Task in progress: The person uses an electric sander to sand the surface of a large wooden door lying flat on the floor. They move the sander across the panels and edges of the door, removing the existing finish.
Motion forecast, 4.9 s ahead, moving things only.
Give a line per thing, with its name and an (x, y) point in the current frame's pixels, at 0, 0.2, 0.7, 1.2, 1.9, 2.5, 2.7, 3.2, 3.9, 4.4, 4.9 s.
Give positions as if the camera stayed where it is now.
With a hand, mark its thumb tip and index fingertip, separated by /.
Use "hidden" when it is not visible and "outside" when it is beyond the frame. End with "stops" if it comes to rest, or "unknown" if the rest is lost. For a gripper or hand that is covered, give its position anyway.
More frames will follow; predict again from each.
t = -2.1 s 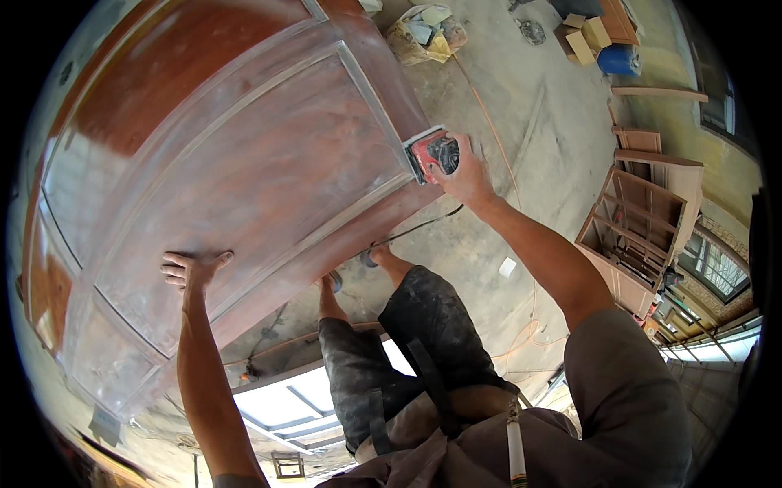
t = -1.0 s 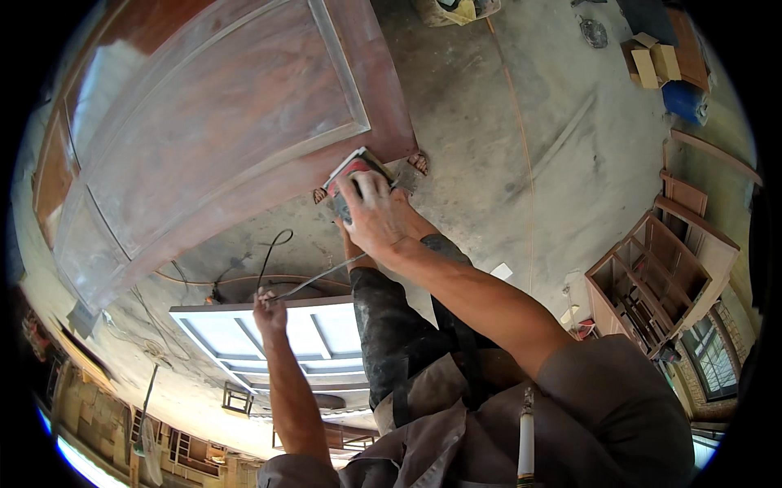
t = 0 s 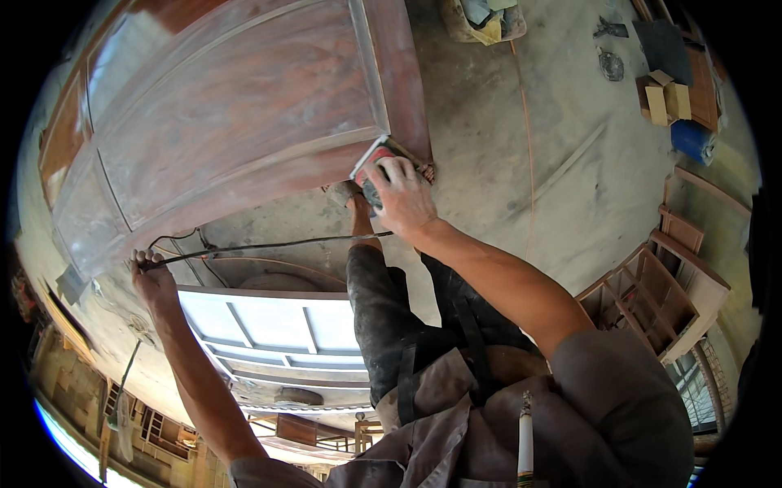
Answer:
red electric palm sander: (380, 170) (416, 131) (396, 0) outside outside outside outside outside outside outside outside
black power cord: (232, 249) (253, 194) (277, 93) (295, 50) (320, 71) (301, 36) (306, 33) (312, 65) (325, 55) (330, 65) (328, 79)
left hand: (134, 252)/(139, 248) (154, 205)/(161, 202) (236, 116)/(243, 117) (269, 83)/(275, 92) (289, 92)/(289, 110) (269, 85)/(289, 97) (271, 88)/(293, 99) (275, 110)/(290, 119) (281, 108)/(294, 118) (286, 106)/(298, 115) (289, 121)/(297, 122)
right hand: (382, 200)/(373, 166) (417, 154)/(417, 115) (399, 7)/outside outside outside outside unknown

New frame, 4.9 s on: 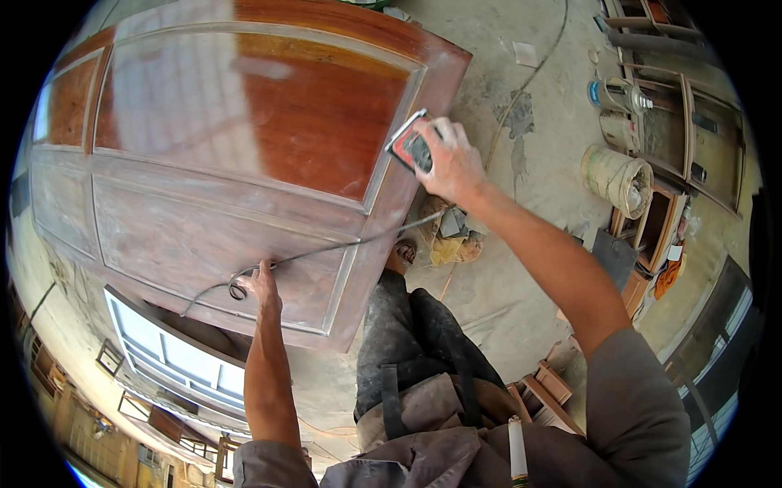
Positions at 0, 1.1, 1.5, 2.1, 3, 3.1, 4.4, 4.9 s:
red electric palm sander: (413, 145) (439, 90) (407, 45) (397, 40) (259, 6) (251, 5) (380, 22) (225, 2)
black power cord: (305, 254) (316, 243) (321, 229) (301, 197) (271, 179) stops
left hand: (263, 264)/(268, 261) (270, 265)/(259, 270) (285, 255)/(288, 260) (256, 231)/(269, 241) (199, 155)/(169, 211) (200, 155)/(170, 211) (199, 155)/(170, 210) (207, 156)/(175, 212)
right hand: (419, 165)/(417, 127) (448, 101)/(451, 65) (416, 48)/(415, 14) (410, 47)/(401, 13) (266, 5)/outside (258, 4)/outside (396, 31)/(379, 0) outside

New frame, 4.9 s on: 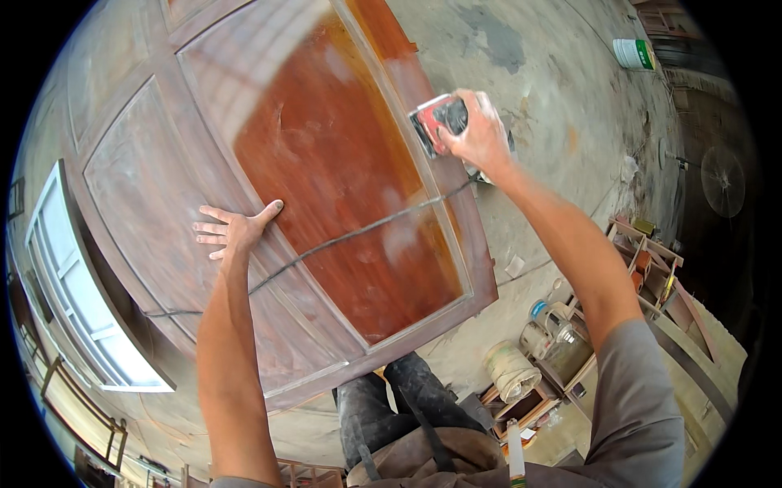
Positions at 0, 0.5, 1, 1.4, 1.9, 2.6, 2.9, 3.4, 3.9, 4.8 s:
red electric palm sander: (439, 123) (407, 112) (482, 272) (490, 294) (475, 265) (459, 242) (491, 292) (453, 306) (388, 332) (389, 340)
left hand: (278, 205)/(201, 213) (272, 201)/(196, 211) (265, 191)/(191, 201) stops
right hand: (443, 127)/(455, 95) (410, 115)/(421, 80) (482, 284)/(498, 265) (487, 307)/(504, 289) (476, 279)/(490, 258) (462, 259)/(474, 235) (490, 302)/(505, 284) (451, 317)/(470, 302) (381, 351)/(393, 332) (382, 357)/(391, 339)

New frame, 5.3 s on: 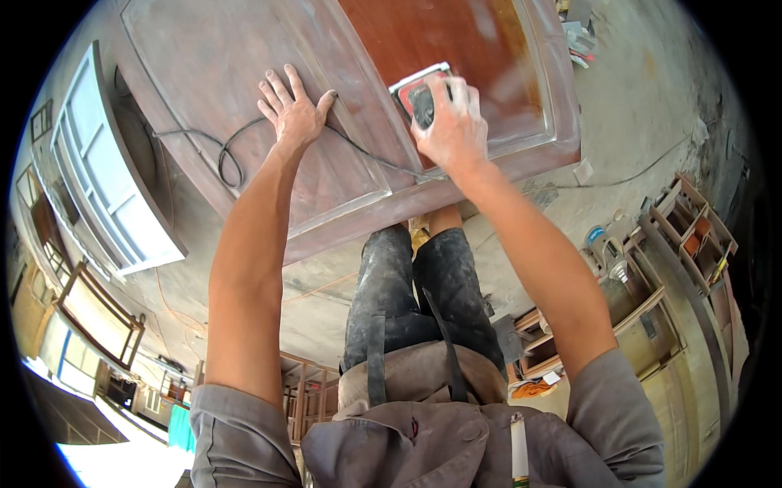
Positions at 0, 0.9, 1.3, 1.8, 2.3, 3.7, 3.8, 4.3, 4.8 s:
red electric palm sander: (422, 96) (534, 127) (430, 165) (423, 41) outside outside outside (525, 45) (532, 118)
left hand: (334, 92)/(285, 68) (333, 97)/(285, 70) (329, 101)/(280, 72) (428, 48)/(391, 26) outside (512, 5)/outside outside (529, 63)/(529, 44) (544, 152)/(555, 134)
right hand: (420, 121)/(428, 83) (530, 135)/(555, 116) (422, 197)/(431, 159) (403, 72)/(428, 27) (566, 113)/(558, 117) (564, 112)/(552, 113) stops

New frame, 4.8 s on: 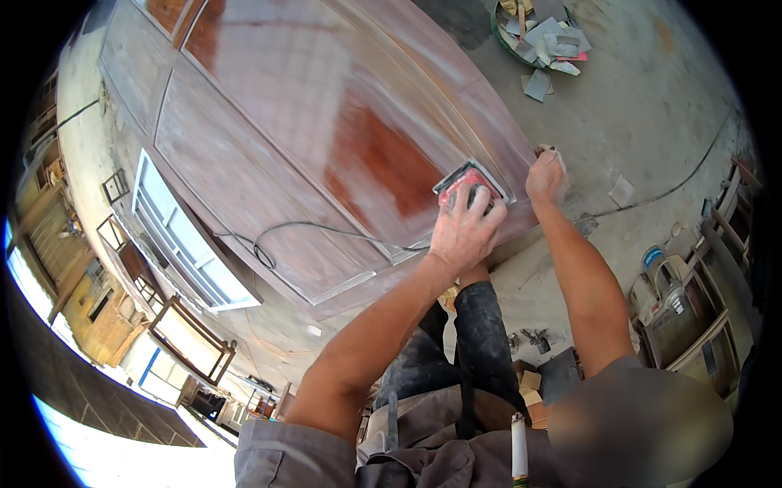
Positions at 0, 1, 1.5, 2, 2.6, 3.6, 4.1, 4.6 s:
red electric palm sander: (470, 193) (372, 142) (408, 192) (319, 115) (384, 208) (401, 235) (365, 152) (417, 206)
left hand: (493, 225)/(497, 205) (379, 144)/(365, 130) (419, 207)/(412, 193) (316, 113)/(304, 99) (392, 218)/(381, 206) (412, 245)/(396, 233) (368, 155)/(344, 147) (429, 217)/(417, 205)

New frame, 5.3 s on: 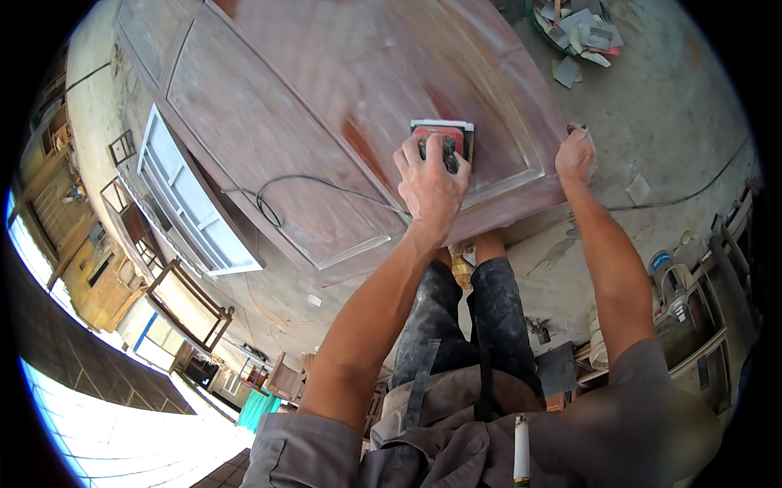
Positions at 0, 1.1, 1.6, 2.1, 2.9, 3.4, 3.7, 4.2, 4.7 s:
red electric palm sander: (441, 145) (479, 161) (348, 42) (302, 48) (360, 132) (292, 62) (339, 108) (393, 182) (310, 70)
left hand: (458, 156)/(442, 140) (500, 179)/(488, 158) (344, 31)/(323, 29) (294, 36)/(277, 33) (378, 150)/(370, 136) (289, 60)/(279, 47) (343, 121)/(336, 103) (413, 211)/(412, 195) (304, 67)/(297, 52)
right hand: (580, 128)/(570, 131) (583, 130)/(575, 131) (586, 136)/(580, 136) (597, 137)/(591, 139) (605, 135)/(598, 135) stops

